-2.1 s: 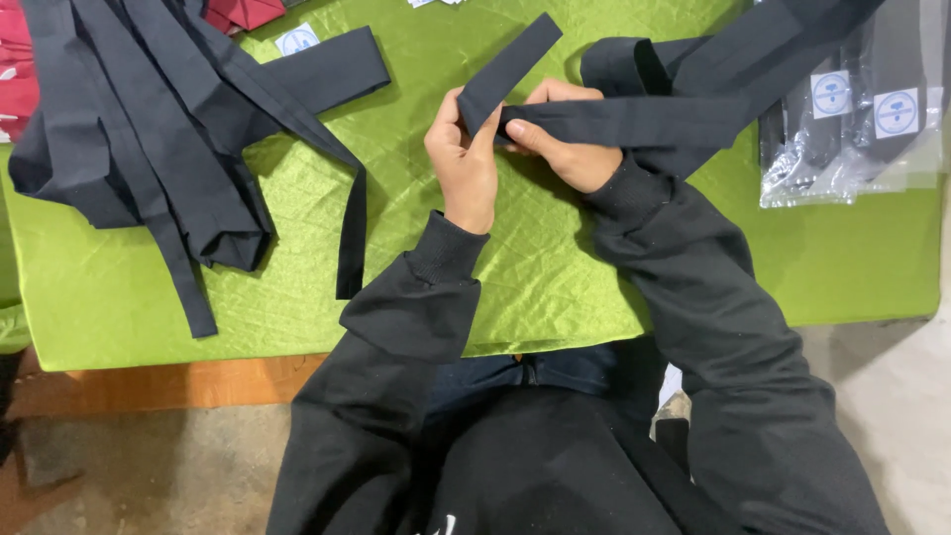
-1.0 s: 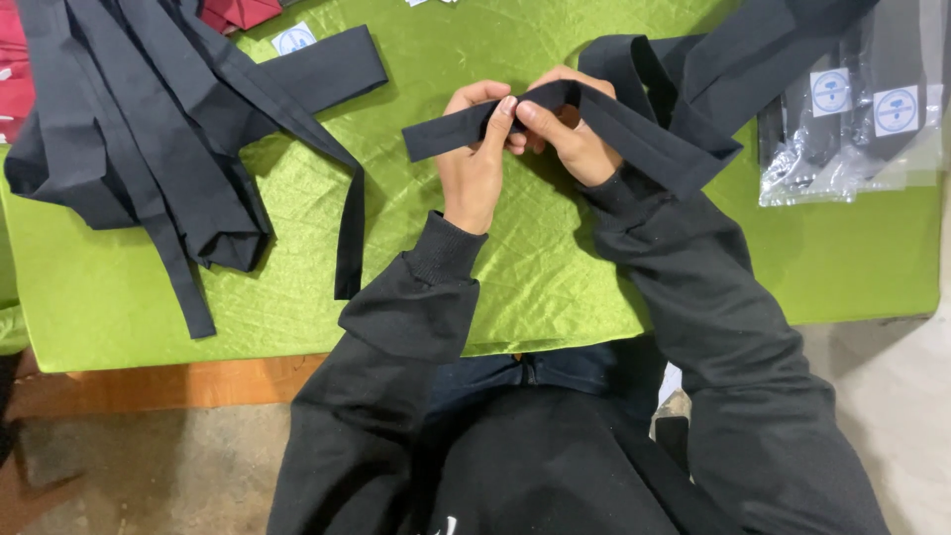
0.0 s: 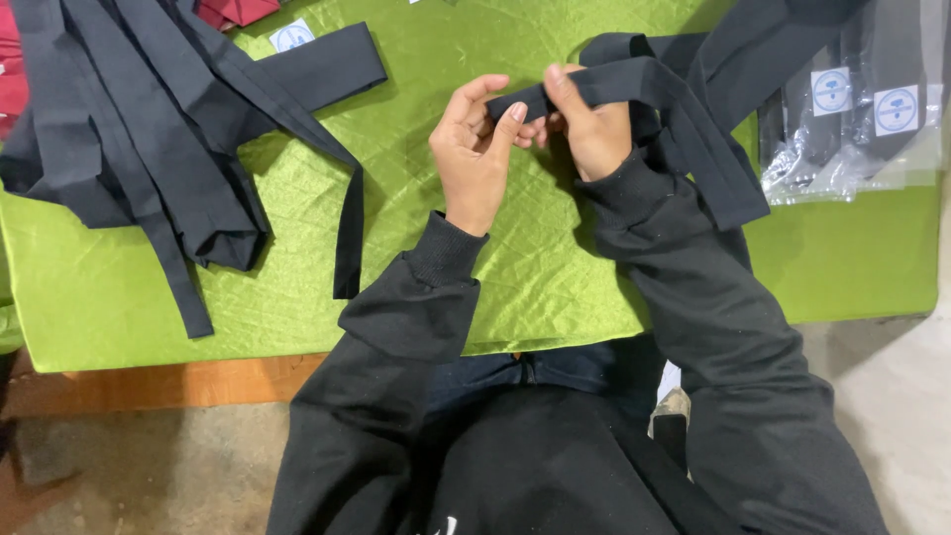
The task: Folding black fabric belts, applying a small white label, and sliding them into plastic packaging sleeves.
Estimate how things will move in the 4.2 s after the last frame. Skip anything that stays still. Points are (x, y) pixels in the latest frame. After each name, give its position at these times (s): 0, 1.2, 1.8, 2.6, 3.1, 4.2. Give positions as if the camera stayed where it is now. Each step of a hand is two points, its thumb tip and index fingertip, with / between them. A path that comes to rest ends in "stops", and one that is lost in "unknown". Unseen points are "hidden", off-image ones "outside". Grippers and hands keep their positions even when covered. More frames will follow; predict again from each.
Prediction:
black fabric necktie: (698, 141) (672, 84) (480, 91) (541, 94) (475, 145) (406, 193)
left hand: (521, 106)/(508, 81) (402, 108)/(414, 67) (79, 256)/(67, 254) (448, 143)/(418, 98) (208, 197)/(205, 189) (27, 358)/(30, 324)
right hand: (553, 72)/(553, 89) (595, 55)/(544, 52) (696, 26)/outside (630, 33)/(550, 30) (688, 21)/outside outside

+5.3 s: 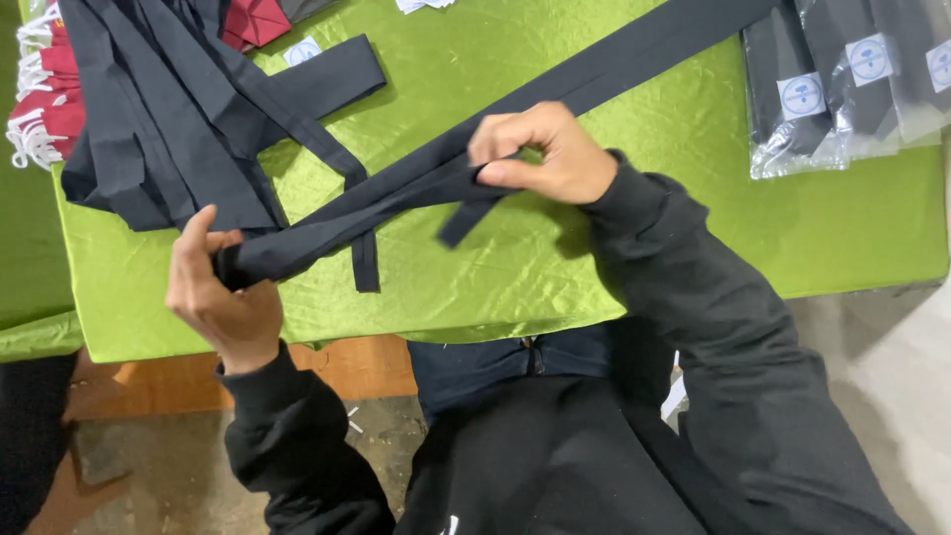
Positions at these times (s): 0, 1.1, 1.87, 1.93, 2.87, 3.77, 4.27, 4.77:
black fabric necktie: (446, 160) (450, 167) (466, 164) (461, 166) (442, 176) (441, 162) (443, 161) (433, 176)
left hand: (230, 246)/(220, 213) (250, 331)/(207, 306) (259, 307)/(238, 285) (246, 311)/(219, 293) (221, 319)/(197, 321) (417, 183)/(412, 155) (440, 179)/(421, 151) (531, 132)/(531, 97)
right hand: (480, 178)/(504, 183) (674, 28)/(660, 21) outside outside unknown

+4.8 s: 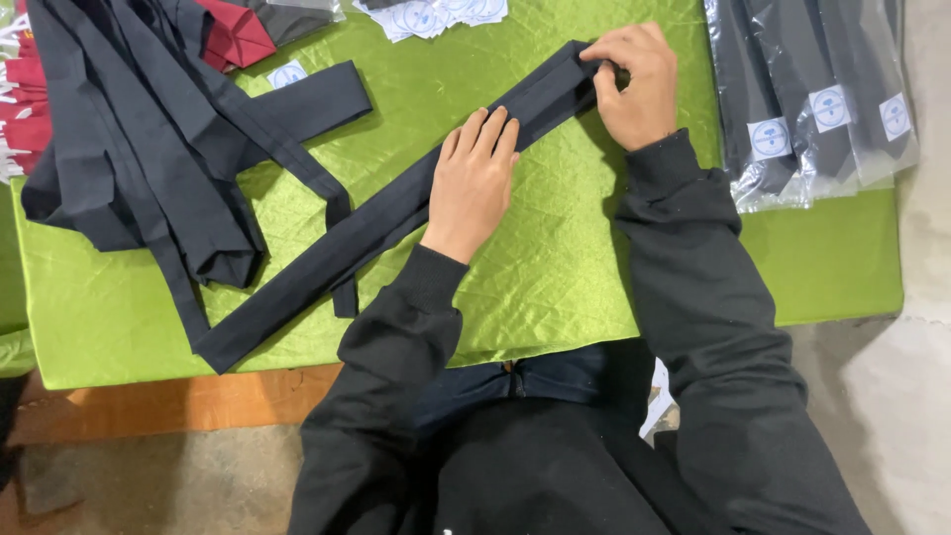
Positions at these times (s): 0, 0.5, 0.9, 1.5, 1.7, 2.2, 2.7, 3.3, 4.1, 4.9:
black fabric necktie: (413, 198) (413, 202) (406, 204) (408, 202) (416, 199) (485, 151) (511, 132) (515, 135) (538, 177) (520, 152)
left hand: (511, 158)/(511, 124) (538, 185)/(515, 119) (534, 185)/(509, 122) (225, 342)/(183, 342) (218, 351)/(176, 347) (382, 229)/(363, 194) (446, 216)/(448, 174) (411, 225)/(422, 182) (466, 275)/(478, 242) (521, 137)/(528, 113)
right hand: (610, 63)/(587, 57) (534, 100)/(535, 51) (512, 114)/(497, 73) (540, 89)/(541, 44) (540, 88)/(548, 41) (452, 240)/(439, 204) (573, 56)/(588, 65) (450, 235)/(425, 176) (568, 64)/(583, 18) (537, 90)/(534, 42)

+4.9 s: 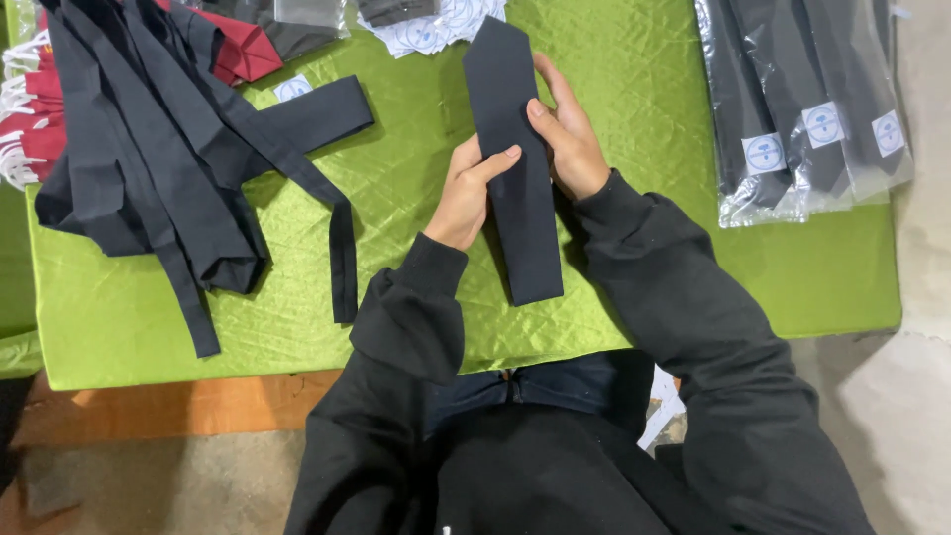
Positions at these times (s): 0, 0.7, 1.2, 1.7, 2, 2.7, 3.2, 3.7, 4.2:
black fabric necktie: (516, 163) (528, 164) (529, 177) (543, 182) (538, 191) stops
left hand: (517, 149)/(525, 126) (531, 347)/(546, 330) (525, 174)/(516, 138) (560, 239)/(550, 191) (557, 364)/(563, 364) (427, 59)/(415, 59) (448, 65)/(448, 68) (515, 93)/(505, 64) (493, 94)/(492, 65)
right hand: (532, 105)/(530, 58) (523, 106)/(517, 88) (534, 93)/(541, 124) (537, 85)/(529, 114) (514, 103)/(558, 110) (618, 38)/(602, 54) (600, 35)/(585, 56) (536, 76)/(537, 89) (535, 83)/(541, 96)

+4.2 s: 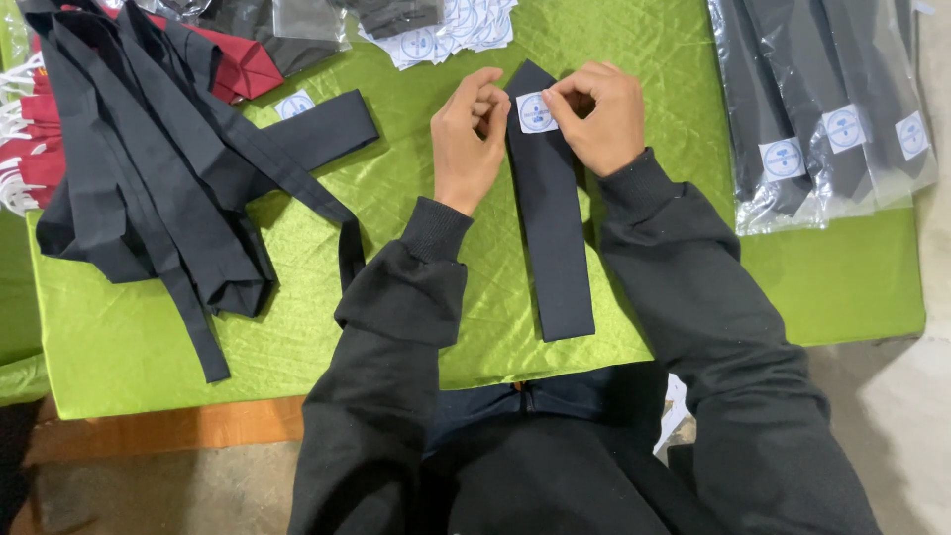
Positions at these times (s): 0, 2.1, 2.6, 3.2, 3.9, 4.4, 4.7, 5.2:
clear plastic sleeve: hidden (537, 8) (484, 34) (476, 32) (503, 51) (517, 46) stops
left hand: (502, 103)/(501, 73) (472, 80)/(481, 71) (468, 67)/(447, 46) (456, 65)/(445, 51) (483, 80)/(478, 69) (509, 118)/(498, 61) (494, 101)/(491, 63) (496, 104)/(494, 55)
right hand: (545, 91)/(552, 103) outside (553, 14)/outside (530, 115)/(553, 118) (528, 120)/(562, 60) (527, 116)/(562, 52) (539, 106)/(575, 49) (537, 108)/(565, 53)

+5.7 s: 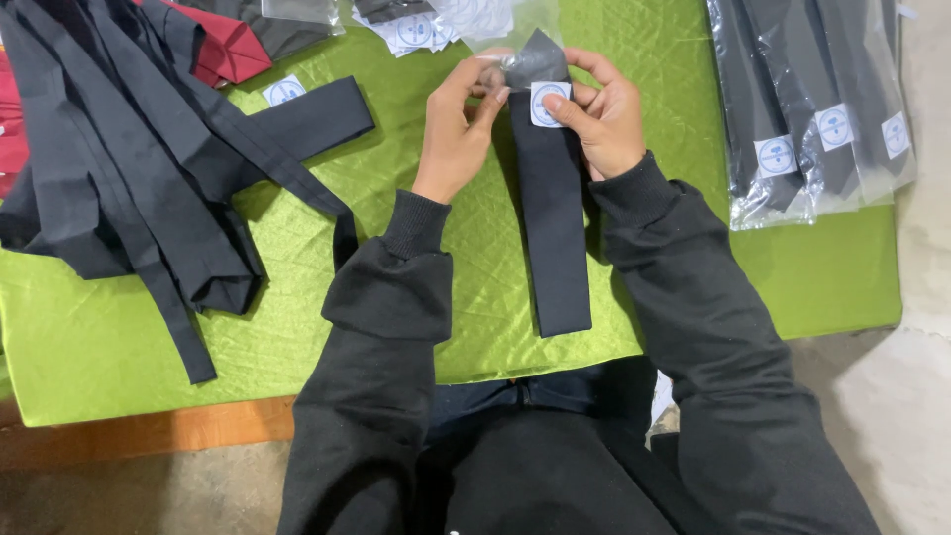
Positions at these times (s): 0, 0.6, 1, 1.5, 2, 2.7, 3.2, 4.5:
black fabric necktie: (551, 186) (552, 187) (549, 189) (536, 180) (533, 173) (527, 157) (527, 114) (520, 60)
small white label with blue logo: (550, 104) (549, 105) (541, 108) (532, 101) (523, 95) (515, 77) (516, 25) hidden
clear plastic sleeve: (516, 30) (514, 34) (524, 40) (513, 41) (514, 46) stops
left hand: (502, 89)/(513, 57) (502, 97)/(510, 48) (502, 86)/(521, 82) (524, 88)/(513, 93) (519, 85)/(520, 65) (515, 85)/(514, 63) (516, 89)/(501, 72) (513, 86)/(515, 62)
right hand: (544, 99)/(557, 56) (542, 101)/(565, 45) (533, 101)/(573, 41) (537, 126)/(562, 42) (534, 119)/(557, 44) (528, 148)/(560, 40) (524, 134)/(570, 32) (528, 164)/(541, 59)

